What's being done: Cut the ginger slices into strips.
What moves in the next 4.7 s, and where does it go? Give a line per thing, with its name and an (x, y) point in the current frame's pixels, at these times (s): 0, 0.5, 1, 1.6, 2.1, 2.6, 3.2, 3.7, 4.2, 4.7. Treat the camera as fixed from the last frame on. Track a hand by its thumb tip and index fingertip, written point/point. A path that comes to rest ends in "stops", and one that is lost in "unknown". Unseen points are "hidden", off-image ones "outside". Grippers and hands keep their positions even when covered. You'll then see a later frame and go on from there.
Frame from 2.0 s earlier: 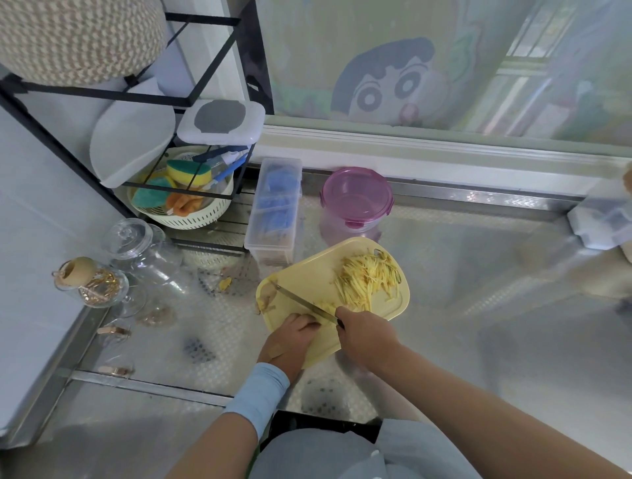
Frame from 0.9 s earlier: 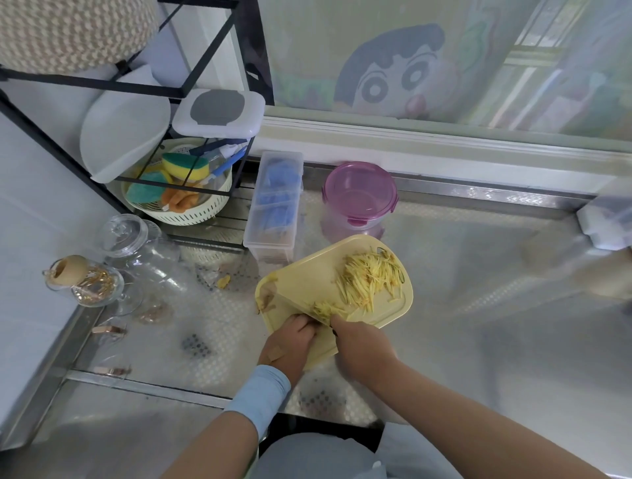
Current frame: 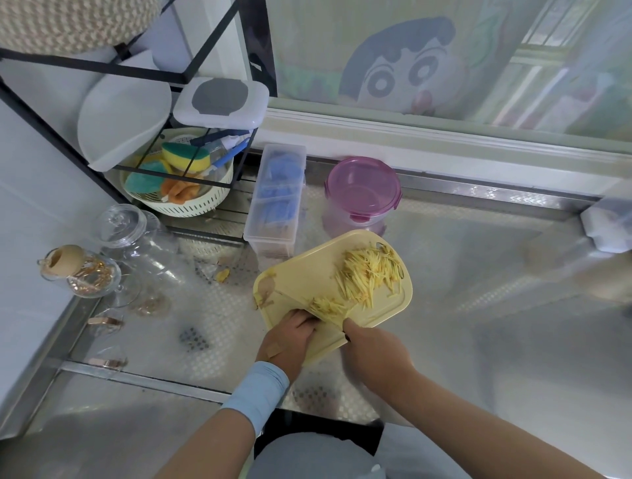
right hand: (355, 343)/(353, 338) (357, 343)/(355, 339) (354, 342)/(354, 338) (356, 342)/(356, 338) (350, 335)/(341, 329) (349, 338)/(340, 331) (348, 338)/(340, 332) (353, 342)/(348, 338) (351, 340)/(348, 338) (347, 335)/(339, 329)

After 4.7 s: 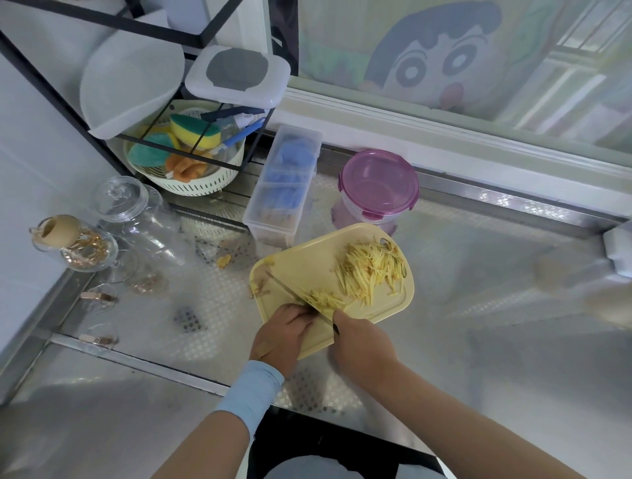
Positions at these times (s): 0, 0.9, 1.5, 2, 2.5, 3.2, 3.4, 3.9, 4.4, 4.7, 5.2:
kitchen knife with black handle: (303, 300) (308, 306) (308, 306) (303, 302) (308, 307) (305, 305) (302, 302) (303, 309) (308, 314) (305, 312) (301, 304)
right hand: (347, 336)/(339, 329) (349, 339)/(347, 339) (347, 343)/(347, 339) (346, 336)/(340, 332) (351, 342)/(349, 341) (347, 342)/(341, 339) (348, 337)/(340, 335) (347, 341)/(339, 335) (347, 344)/(341, 338) (345, 343)/(339, 337) (343, 340)/(337, 333)

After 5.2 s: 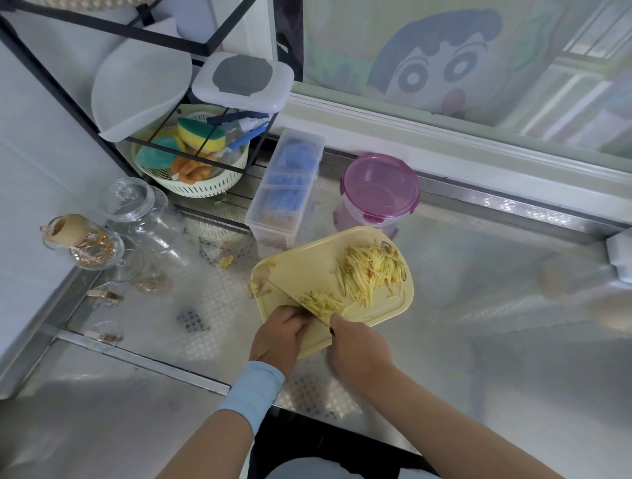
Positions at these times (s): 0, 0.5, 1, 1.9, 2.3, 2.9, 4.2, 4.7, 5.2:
right hand: (342, 341)/(336, 334) (339, 339)/(331, 334) (340, 340)/(333, 337) (341, 342)/(334, 337) (339, 340)/(332, 335) (339, 344)/(334, 339) (339, 344)/(333, 339) (341, 347)/(337, 344) (341, 348)/(342, 349)

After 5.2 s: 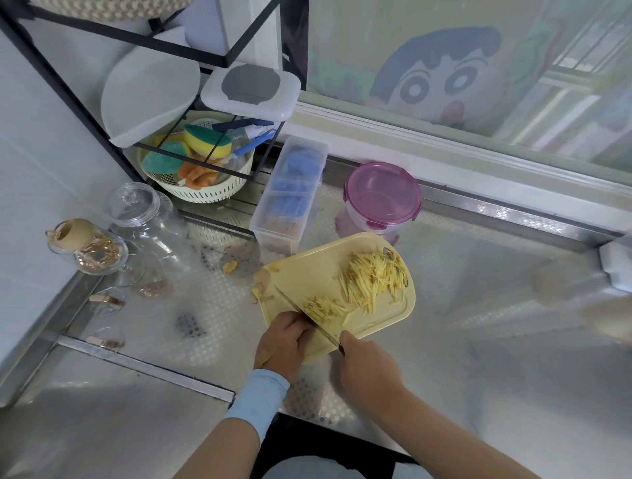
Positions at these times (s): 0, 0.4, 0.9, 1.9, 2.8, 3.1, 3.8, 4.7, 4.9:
right hand: (346, 354)/(347, 355) (344, 350)/(339, 346) (344, 350)/(339, 345) (342, 354)/(344, 355) (342, 350)/(336, 343) (341, 354)/(343, 355) (339, 354)/(337, 352) (339, 354)/(337, 351) (339, 358)/(344, 359)

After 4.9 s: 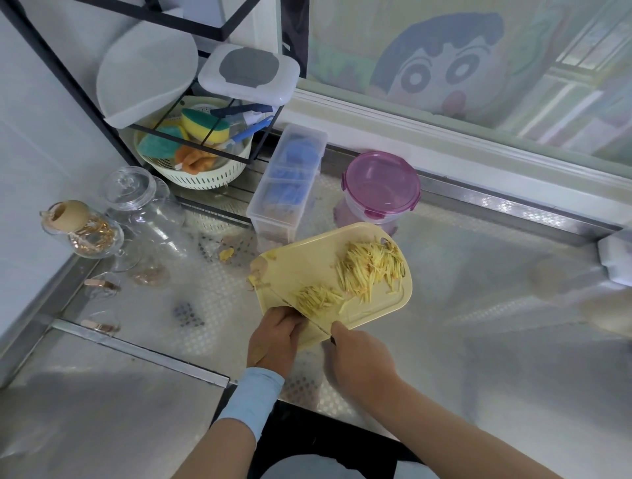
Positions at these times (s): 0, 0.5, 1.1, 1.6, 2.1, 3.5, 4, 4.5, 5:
right hand: (335, 345)/(340, 346) (331, 342)/(332, 341) (331, 340)/(331, 338) (332, 340)/(330, 337) (331, 339)/(329, 335) (338, 350)/(339, 348) (331, 344)/(330, 342) (338, 352)/(339, 351) (333, 342)/(327, 338)

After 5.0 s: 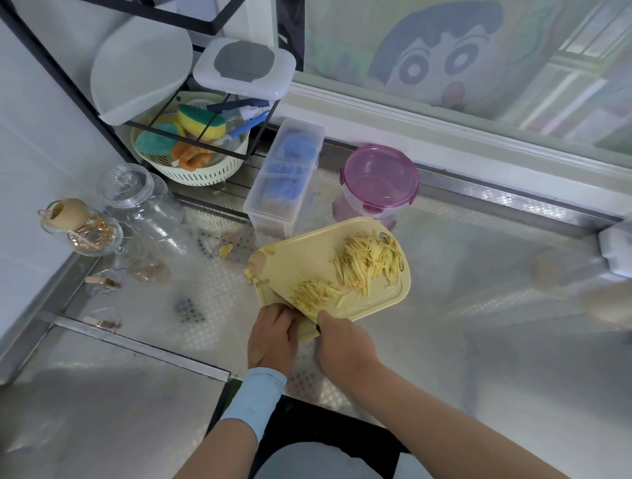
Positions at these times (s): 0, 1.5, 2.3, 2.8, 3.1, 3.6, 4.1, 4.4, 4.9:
right hand: (331, 336)/(325, 332) (327, 341)/(328, 339) (327, 345)/(328, 342) (324, 344)/(326, 346) (320, 339)/(318, 336) (320, 339)/(316, 336) (321, 341)/(318, 338) (319, 341)/(317, 336) (319, 338)/(312, 333)

